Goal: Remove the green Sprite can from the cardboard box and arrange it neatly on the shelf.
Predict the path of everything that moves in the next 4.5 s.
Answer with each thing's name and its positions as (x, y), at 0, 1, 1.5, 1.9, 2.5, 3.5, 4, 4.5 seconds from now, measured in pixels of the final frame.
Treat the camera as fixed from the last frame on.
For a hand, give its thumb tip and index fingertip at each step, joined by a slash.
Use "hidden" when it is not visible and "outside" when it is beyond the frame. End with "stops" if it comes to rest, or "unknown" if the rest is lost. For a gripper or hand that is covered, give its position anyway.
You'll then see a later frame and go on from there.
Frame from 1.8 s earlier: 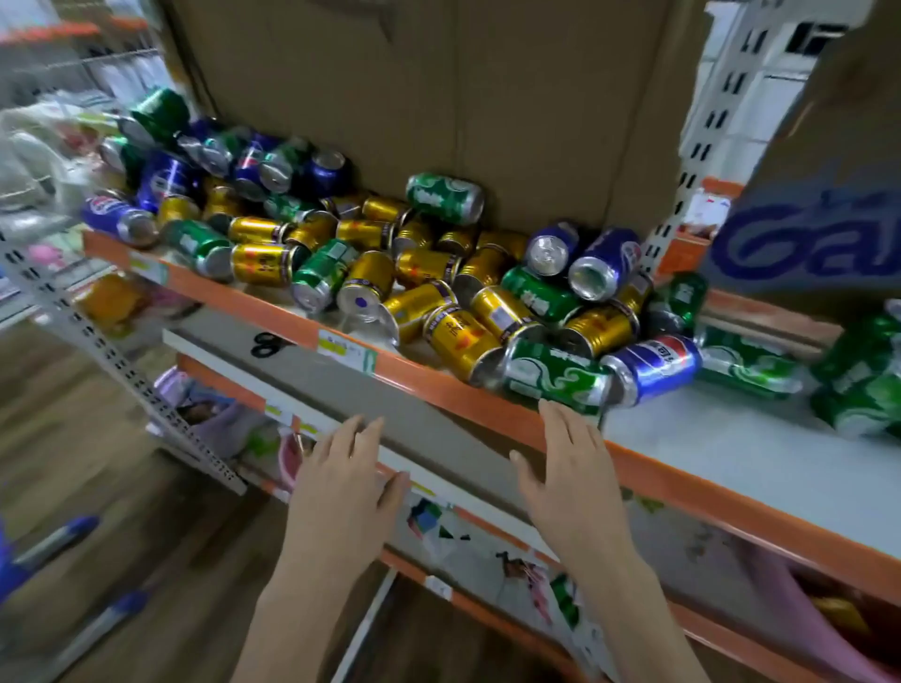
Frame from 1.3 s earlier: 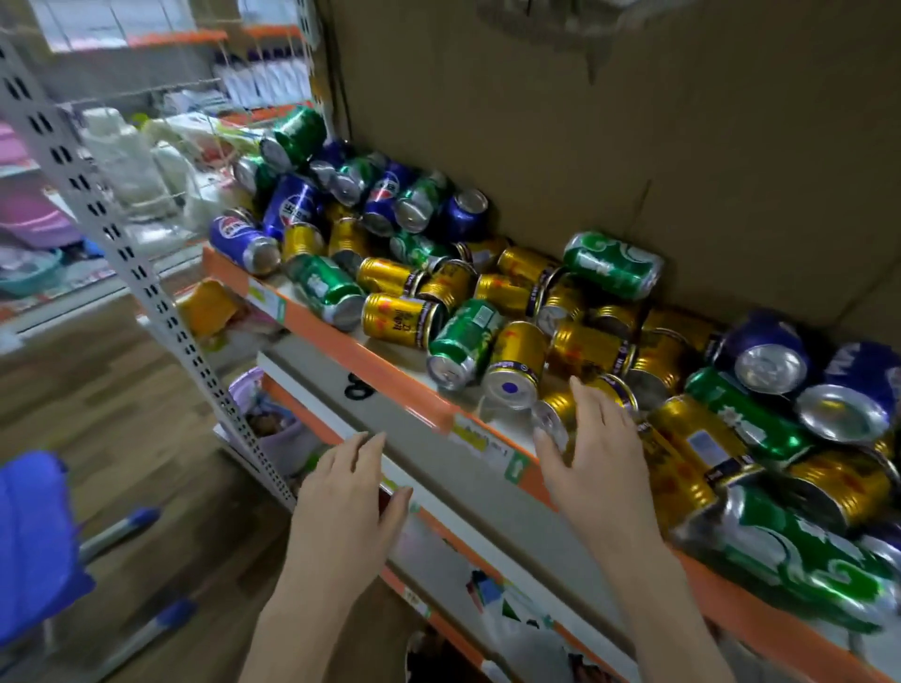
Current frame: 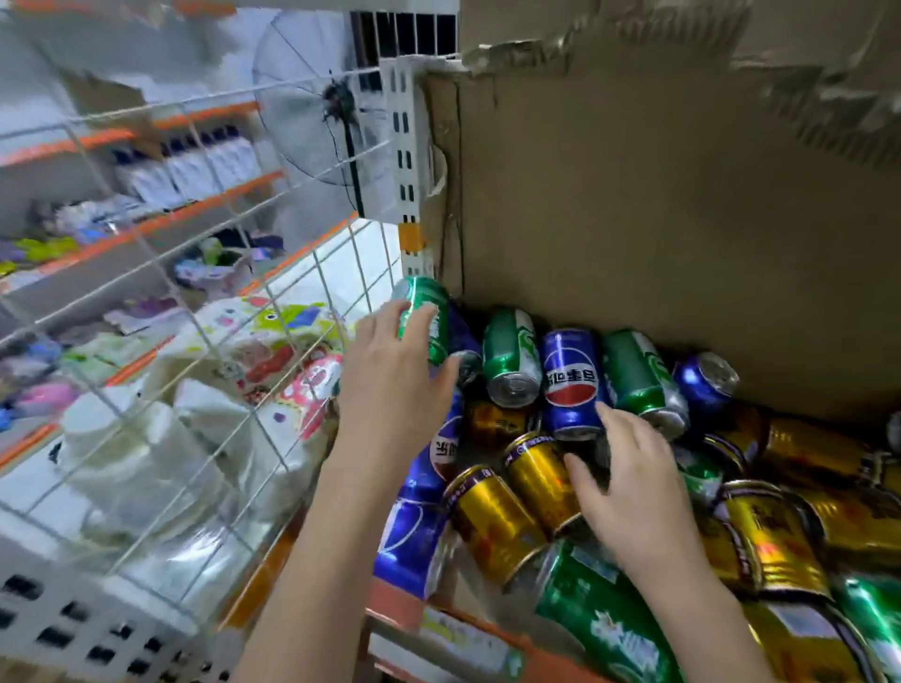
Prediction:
green Sprite can: (424, 318) (438, 389) (466, 420) (703, 441) hidden outside outside outside
green Sprite can: (643, 382) (638, 376) (637, 376) (876, 497) hidden hidden outside outside
left hand: (452, 356)/(421, 309) (469, 426)/(436, 363) (491, 455)/(456, 394) (739, 499)/(697, 411) unknown
right hand: (564, 449)/(595, 388) (615, 434)/(669, 379) (622, 413)/(660, 349) (878, 575)/outside unknown

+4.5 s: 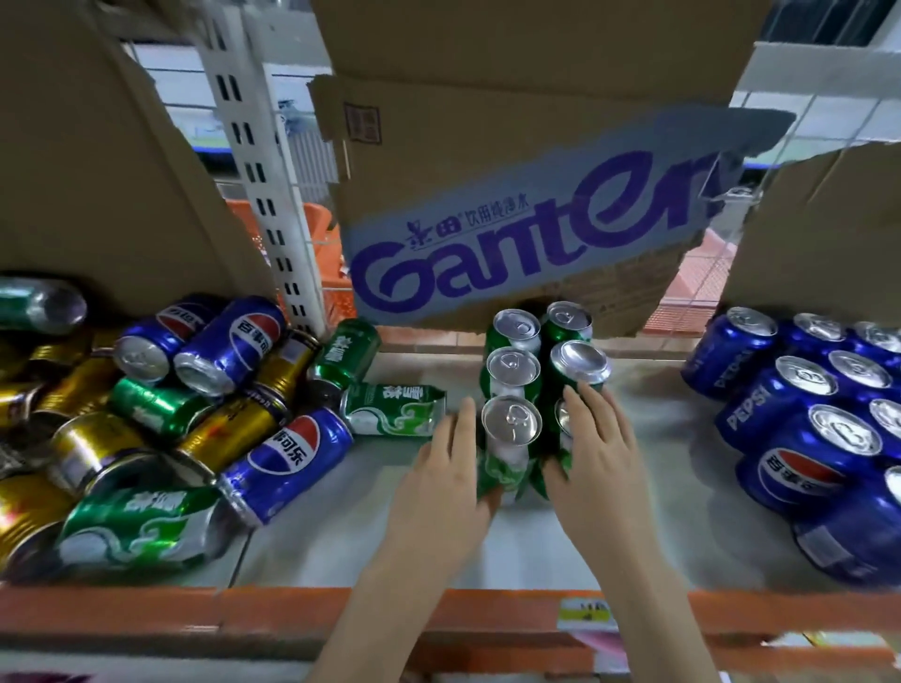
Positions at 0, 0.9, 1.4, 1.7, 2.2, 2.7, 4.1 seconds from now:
green Sprite can: (393, 411) (389, 408) (400, 354) (427, 330) (446, 333) stops
green Sprite can: (342, 359) (342, 359) (341, 350) (359, 344) (384, 354) (411, 337) (395, 335)
left hand: (508, 466)/(465, 375) (239, 422)/(238, 381) (328, 371)/(328, 326) (360, 377)/(340, 319) (381, 341)/(375, 291) (387, 350)/(389, 275) (62, 398)/(65, 340)
right hand: (557, 468)/(570, 400) (354, 426)/(343, 349) (374, 363)/(380, 291) (398, 338)/(414, 262) (431, 335)/(436, 274) (432, 329)/(446, 268) (226, 477)/(252, 441)

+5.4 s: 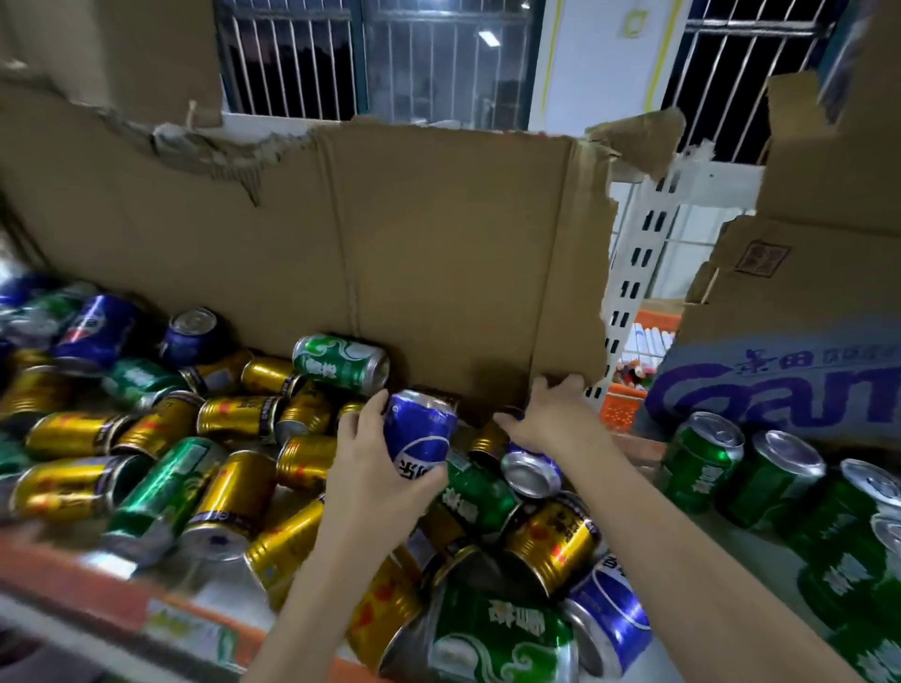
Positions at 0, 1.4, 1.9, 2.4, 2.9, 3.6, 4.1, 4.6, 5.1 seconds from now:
blue Pepsi can: (418, 435) outside outside outside outside stops
blue Pepsi can: (535, 458) outside outside outside outside outside stops
left hand: (444, 459)/(390, 381) outside outside outside outside outside outside outside outside
right hand: (496, 411)/(539, 383) outside outside outside outside outside outside (132, 553)/(175, 490) (81, 445)/(121, 406)

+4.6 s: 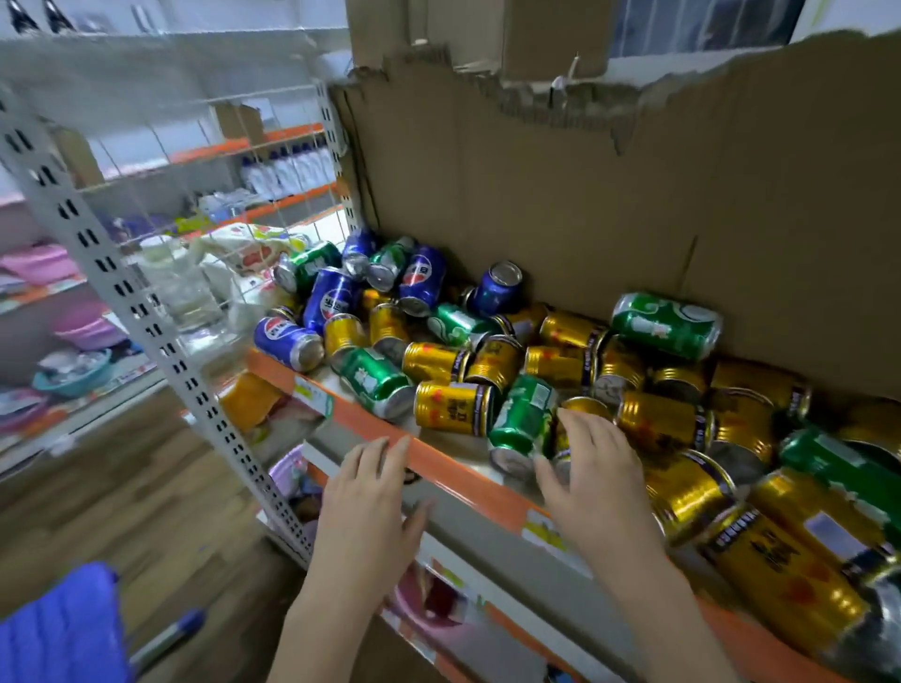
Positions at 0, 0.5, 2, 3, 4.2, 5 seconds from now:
blue Pepsi can: (421, 280) (421, 280) (426, 300) (433, 246) hidden hidden
left hand: (429, 515)/(400, 453) (367, 390)/(347, 355) (448, 273)/(440, 243) (434, 217)/(423, 219) unknown
right hand: (537, 454)/(558, 410) (456, 360)/(473, 333) (464, 264)/(507, 253) (481, 298)/(516, 252) unknown

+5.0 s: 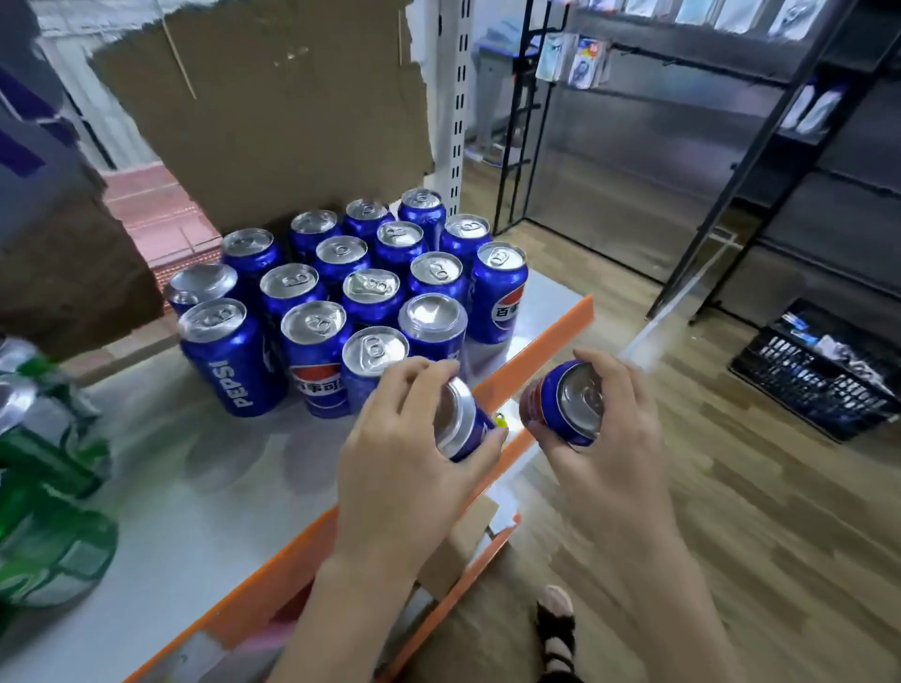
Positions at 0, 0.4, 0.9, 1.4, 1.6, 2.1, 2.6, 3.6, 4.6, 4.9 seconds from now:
blue Pepsi can: (462, 420) (621, 266) (548, 254) (542, 242) (542, 242) (542, 242) hidden hidden hidden hidden
blue Pepsi can: (563, 403) (649, 267) (594, 221) (489, 199) (480, 204) (524, 184) hidden hidden hidden hidden
left hand: (502, 430)/(456, 370) (632, 278)/(605, 237) (552, 286)/(522, 235) (541, 280)/(467, 259) (536, 274)/(462, 271) (494, 348)/(425, 316) outside unknown
right hand: (527, 421)/(565, 352) (623, 289)/(646, 225) (580, 243)/(575, 187) (474, 208)/(454, 164) (455, 206)/(437, 176) (487, 269)/(473, 224) outside unknown

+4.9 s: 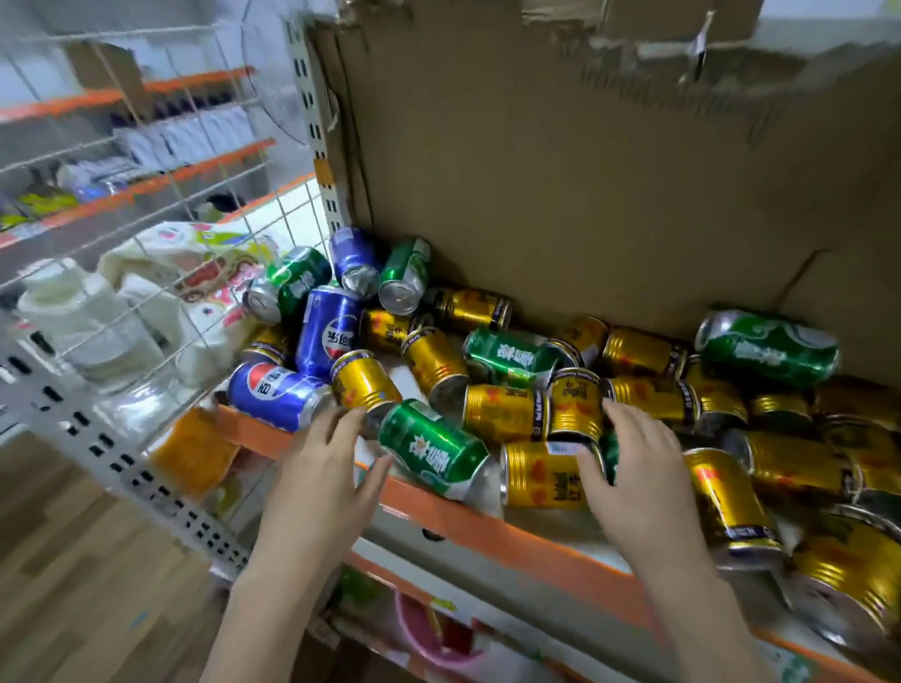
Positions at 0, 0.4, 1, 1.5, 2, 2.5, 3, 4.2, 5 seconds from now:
green Sprite can: (287, 283) (287, 283) (287, 283) (292, 277) (297, 278) (342, 260) (702, 441) outside outside
green Sprite can: (404, 273) (404, 273) (401, 264) (418, 268) (409, 284) (495, 294) outside outside outside
left hand: (389, 451)/(364, 399) (321, 420)/(292, 381) (271, 331)/(257, 313) (290, 315)/(268, 274) (300, 312)/(289, 258) (337, 292)/(308, 237) (738, 506)/(691, 394) outside outside
right hand: (580, 448)/(604, 403) (471, 369)/(488, 330) (352, 280)/(389, 246) (393, 284)/(407, 237) (380, 297)/(392, 247) (439, 312)/(472, 258) outside outside outside

